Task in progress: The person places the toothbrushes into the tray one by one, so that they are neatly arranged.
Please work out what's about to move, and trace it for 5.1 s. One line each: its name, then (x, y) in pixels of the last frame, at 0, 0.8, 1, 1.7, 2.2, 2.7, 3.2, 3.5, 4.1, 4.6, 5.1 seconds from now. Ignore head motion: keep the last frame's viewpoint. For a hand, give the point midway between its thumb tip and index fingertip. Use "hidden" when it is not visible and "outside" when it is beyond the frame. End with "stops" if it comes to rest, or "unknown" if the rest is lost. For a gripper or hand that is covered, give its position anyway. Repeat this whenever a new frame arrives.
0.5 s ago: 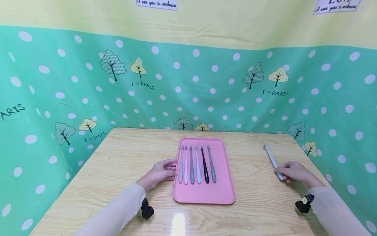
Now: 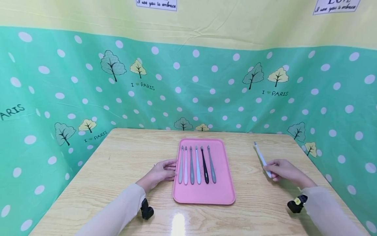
light blue toothbrush: (263, 160) (239, 161) (235, 162) (224, 164) (220, 166) stops
right hand: (264, 169) (240, 171) (235, 172) (224, 173) (221, 175) (220, 174) (221, 173) (220, 173) (220, 173) (220, 173) (223, 172)

